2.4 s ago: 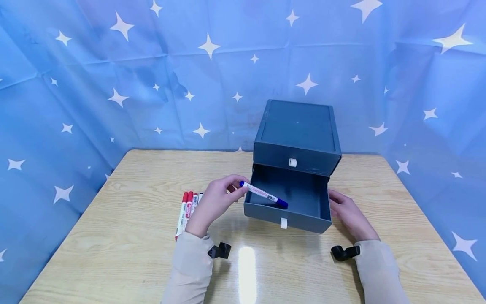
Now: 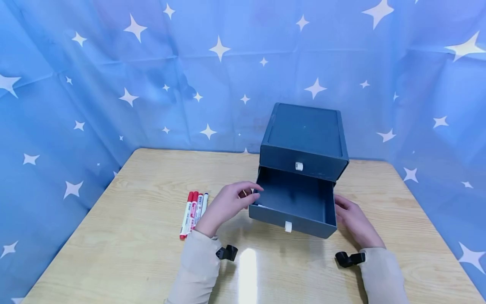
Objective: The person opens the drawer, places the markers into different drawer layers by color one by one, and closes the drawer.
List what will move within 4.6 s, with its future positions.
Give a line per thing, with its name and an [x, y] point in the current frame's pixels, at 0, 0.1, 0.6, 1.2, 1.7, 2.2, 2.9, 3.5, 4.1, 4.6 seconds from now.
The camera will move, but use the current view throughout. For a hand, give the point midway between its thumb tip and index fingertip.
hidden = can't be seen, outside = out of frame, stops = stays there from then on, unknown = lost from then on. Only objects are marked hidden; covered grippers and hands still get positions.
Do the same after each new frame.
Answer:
white marker with blue cap: [204, 205] [204, 205] [204, 205] [204, 205] [204, 205] [202, 216] [207, 217] [210, 217] [214, 216] [217, 220]
left hand: [266, 193] [266, 191] [252, 186] [216, 183] [216, 191] [218, 192] [222, 192] [221, 192] [230, 196] [230, 202]

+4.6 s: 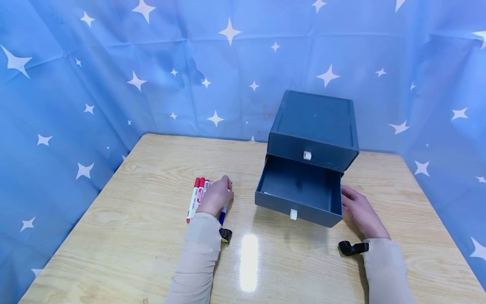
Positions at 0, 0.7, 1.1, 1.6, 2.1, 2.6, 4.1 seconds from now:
white marker with blue cap: [226, 207] [227, 204] [231, 196] [234, 191] [239, 186] [246, 174] [255, 163]
left hand: [236, 191] [240, 183] [243, 177] [246, 175] [248, 171] [245, 165] [252, 159]

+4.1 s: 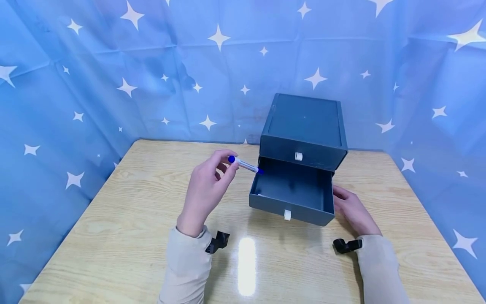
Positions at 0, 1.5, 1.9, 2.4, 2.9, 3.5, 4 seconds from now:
white marker with blue cap: [246, 165] [260, 179] [270, 188] [272, 191] [275, 196] [279, 192] [279, 192]
left hand: [243, 161] [255, 174] [263, 181] [266, 183] [267, 184] [266, 183] [260, 189]

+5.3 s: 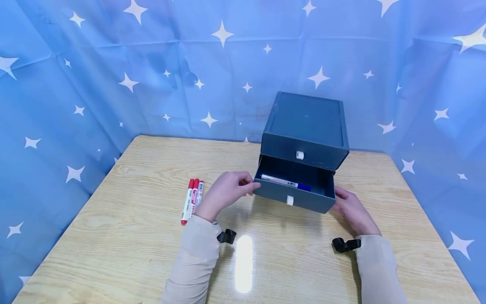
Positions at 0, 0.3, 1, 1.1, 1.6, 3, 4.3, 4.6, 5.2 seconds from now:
dark blue middle drawer: [295, 185] [295, 182] [296, 177] stops
left hand: [262, 189] [264, 184] [266, 178] [266, 176] [267, 174] [288, 186] [297, 206] stops

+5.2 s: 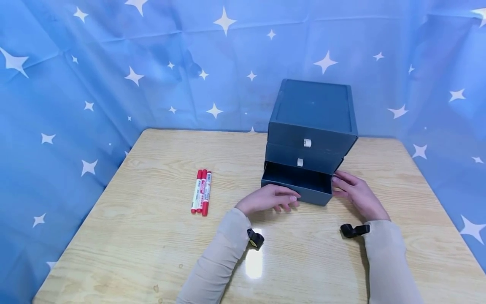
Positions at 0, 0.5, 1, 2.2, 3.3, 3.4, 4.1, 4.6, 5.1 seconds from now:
dark blue bottom drawer: [297, 187] [297, 189] [295, 191] [295, 200] stops
left hand: [303, 199] [305, 206] [305, 214] [301, 229] [286, 206] [282, 204] [237, 179] [213, 171] [215, 172]

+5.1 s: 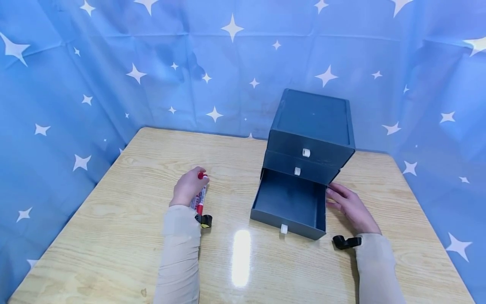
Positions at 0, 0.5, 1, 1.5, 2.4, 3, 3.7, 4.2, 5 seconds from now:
white marker with red cap: [202, 198] [204, 198] [208, 200] [214, 200] hidden hidden [231, 208] [238, 195] [243, 176]
red-capped marker with pink label: [196, 198] [199, 199] [203, 199] [209, 200] hidden hidden hidden hidden hidden
left hand: [212, 175] [216, 179] [221, 180] [227, 183] [237, 190] [235, 192] [234, 184] [240, 175] [248, 169]

